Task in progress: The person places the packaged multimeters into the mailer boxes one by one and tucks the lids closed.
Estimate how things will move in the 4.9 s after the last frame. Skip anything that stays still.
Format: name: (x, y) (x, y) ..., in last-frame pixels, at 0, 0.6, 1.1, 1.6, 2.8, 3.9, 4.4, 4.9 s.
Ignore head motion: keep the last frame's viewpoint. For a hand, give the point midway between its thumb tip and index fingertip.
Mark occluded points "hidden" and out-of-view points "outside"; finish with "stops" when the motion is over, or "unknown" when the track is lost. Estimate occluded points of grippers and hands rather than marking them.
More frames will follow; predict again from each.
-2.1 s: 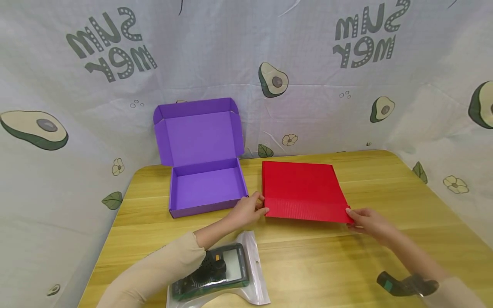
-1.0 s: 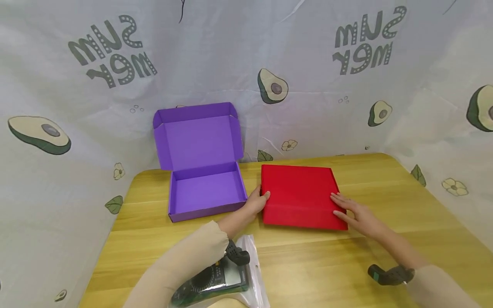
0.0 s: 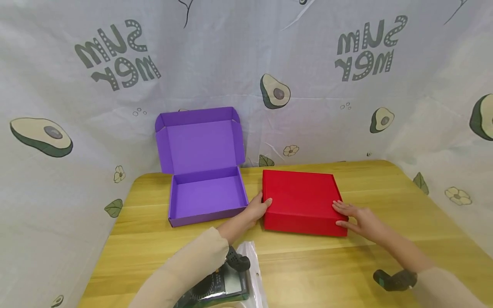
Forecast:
right hand: (345, 218) (346, 218) (346, 218) (346, 219) (343, 218) (344, 188) stops

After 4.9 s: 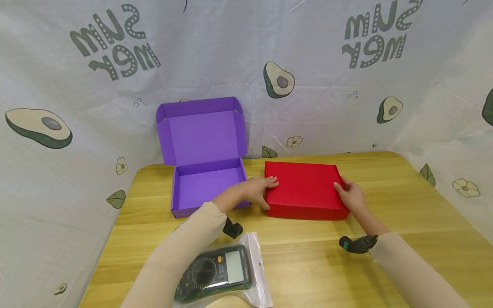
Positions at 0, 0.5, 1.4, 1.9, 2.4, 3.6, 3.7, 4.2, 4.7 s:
left hand: (284, 197) (284, 198) (283, 199) (283, 200) (283, 200) (284, 198) (284, 199) (282, 198) (257, 192)
right hand: (349, 180) (349, 180) (349, 180) (349, 180) (349, 180) (349, 180) (350, 180) (349, 179) (313, 168)

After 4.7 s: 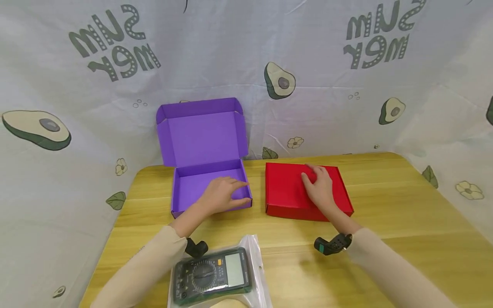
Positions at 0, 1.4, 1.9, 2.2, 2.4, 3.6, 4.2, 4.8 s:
multimeter in plastic bag: (214, 275) (214, 275) (214, 276) (215, 276) (215, 276) (202, 244) (199, 202) (205, 183)
left hand: (257, 194) (236, 233) (240, 265) (240, 276) (240, 274) (222, 242) (218, 200) (223, 179)
right hand: (315, 170) (257, 174) (256, 178) (256, 181) (257, 182) (255, 185) stops

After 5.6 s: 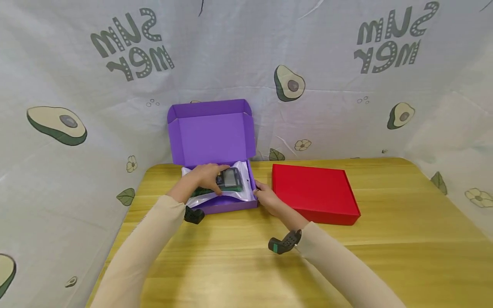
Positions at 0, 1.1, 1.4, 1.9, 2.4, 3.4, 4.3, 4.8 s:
purple mailer box: (215, 160) (215, 160) (215, 160) (215, 160) (217, 161) (218, 173) (219, 184) (219, 190)
left hand: (235, 181) (236, 186) (224, 173) (175, 150) (178, 148) (180, 159) (183, 172) (191, 190)
right hand: (263, 186) (263, 185) (263, 185) (263, 173) (264, 148) (265, 154) (264, 163) (262, 181)

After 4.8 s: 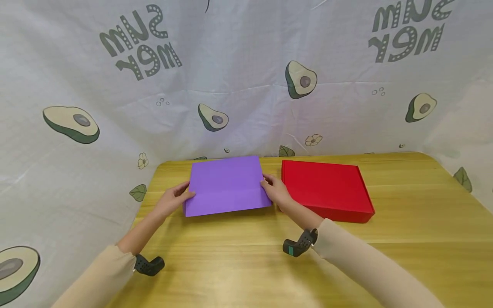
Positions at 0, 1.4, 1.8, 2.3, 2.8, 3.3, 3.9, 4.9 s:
left hand: (200, 187) (196, 211) (196, 209) (200, 189) stops
right hand: (271, 178) (274, 201) (275, 204) (263, 192) (266, 193) stops

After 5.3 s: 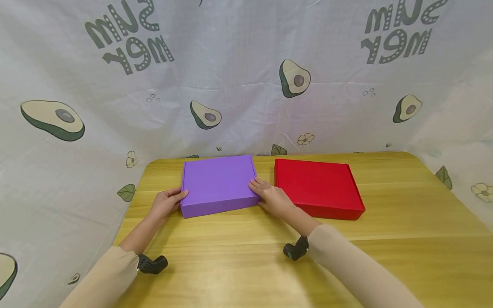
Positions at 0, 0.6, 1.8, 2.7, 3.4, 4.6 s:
left hand: (194, 190) (192, 190) (198, 190) (199, 199) stops
right hand: (262, 194) (262, 193) (264, 181) stops

